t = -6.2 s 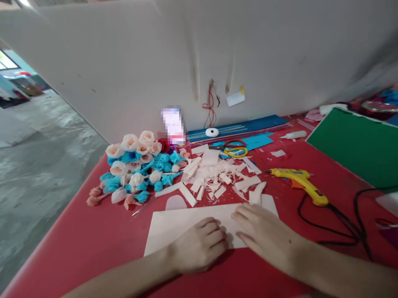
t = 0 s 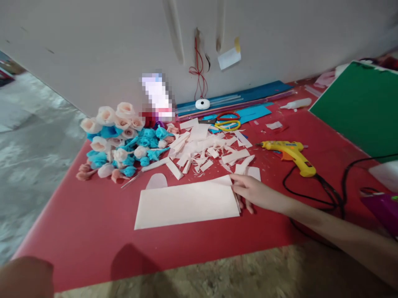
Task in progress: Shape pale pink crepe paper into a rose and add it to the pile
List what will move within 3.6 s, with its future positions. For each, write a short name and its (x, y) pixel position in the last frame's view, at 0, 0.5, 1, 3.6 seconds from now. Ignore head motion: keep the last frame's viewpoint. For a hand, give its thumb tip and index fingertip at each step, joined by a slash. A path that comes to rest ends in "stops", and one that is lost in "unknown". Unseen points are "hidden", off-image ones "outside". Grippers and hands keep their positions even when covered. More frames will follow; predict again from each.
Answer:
pale pink crepe paper sheet: (188, 204) (187, 204) (189, 201) (159, 217)
right hand: (231, 188)/(231, 191) (231, 190)/(233, 191) (230, 188)/(230, 191) (224, 191)/(221, 170)

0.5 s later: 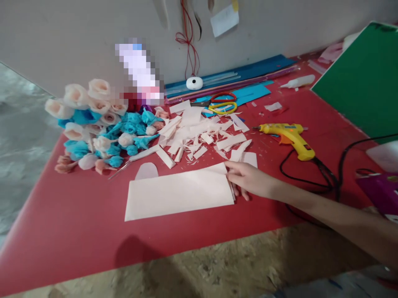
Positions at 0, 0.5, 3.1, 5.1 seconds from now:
pale pink crepe paper sheet: (180, 193) (182, 190) (149, 209) (157, 247)
right hand: (227, 177)/(228, 178) (225, 175)/(225, 178) (219, 178)/(216, 157) outside/(244, 287)

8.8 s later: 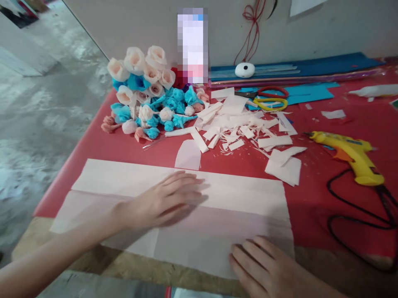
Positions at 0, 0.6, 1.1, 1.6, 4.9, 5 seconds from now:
pale pink crepe paper sheet: (171, 217) (169, 212) (170, 212) (177, 202) (246, 182) (247, 181)
left hand: (185, 207)/(202, 201) (169, 261)/(189, 250) (176, 272)/(194, 262) (145, 222)/(158, 214) (210, 194)/(220, 189) (208, 195)/(219, 190)
right hand: (244, 273)/(229, 260) (240, 261)/(235, 262) (244, 264)/(234, 263) (258, 220)/(259, 229) (318, 213)/(302, 194) (317, 217)/(295, 195)

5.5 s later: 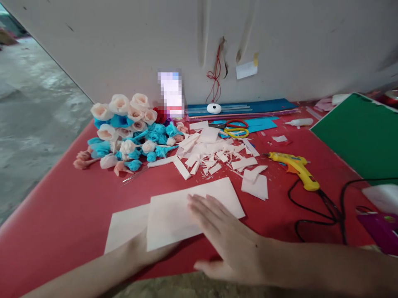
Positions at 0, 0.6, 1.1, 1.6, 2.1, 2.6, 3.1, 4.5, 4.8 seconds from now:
pale pink crepe paper sheet: (183, 215) (180, 210) (165, 218) (162, 222) (160, 219) (171, 213) (187, 211) stops
folded blue crepe paper: (255, 125) (255, 125) (255, 125) (255, 125) (255, 125) (255, 125) (255, 125) (253, 122) (259, 102)
right hand: (202, 253)/(189, 208) (237, 198)/(227, 188) (227, 218)/(209, 205) (226, 215)/(215, 196) (210, 205)/(207, 201) (214, 197)/(213, 203) unknown

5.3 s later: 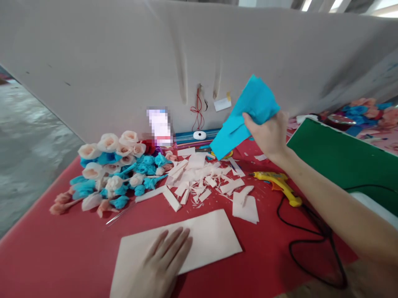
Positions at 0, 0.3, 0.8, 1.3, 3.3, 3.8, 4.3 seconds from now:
pale pink crepe paper sheet: (177, 248) (177, 248) (177, 248) (179, 255) (264, 129) (275, 126) (239, 148)
folded blue crepe paper: (244, 118) (220, 193) (184, 246) (181, 245) (267, 120) (278, 116) (240, 140)
red and yellow handled scissors: (215, 154) (215, 154) (215, 154) (215, 154) (223, 151) (217, 140) (217, 141)
left hand: (171, 258)/(191, 240) (179, 277)/(198, 257) (180, 277)/(197, 252) (177, 268)/(193, 245) (229, 151)/(227, 146) (224, 141)/(222, 137) (223, 141)/(221, 139)
right hand: (243, 113)/(250, 122) (235, 169)/(244, 180) (206, 236)/(205, 242) (204, 239)/(204, 247) (276, 117)/(284, 117) (291, 108)/(299, 118) (251, 136)/(258, 135)

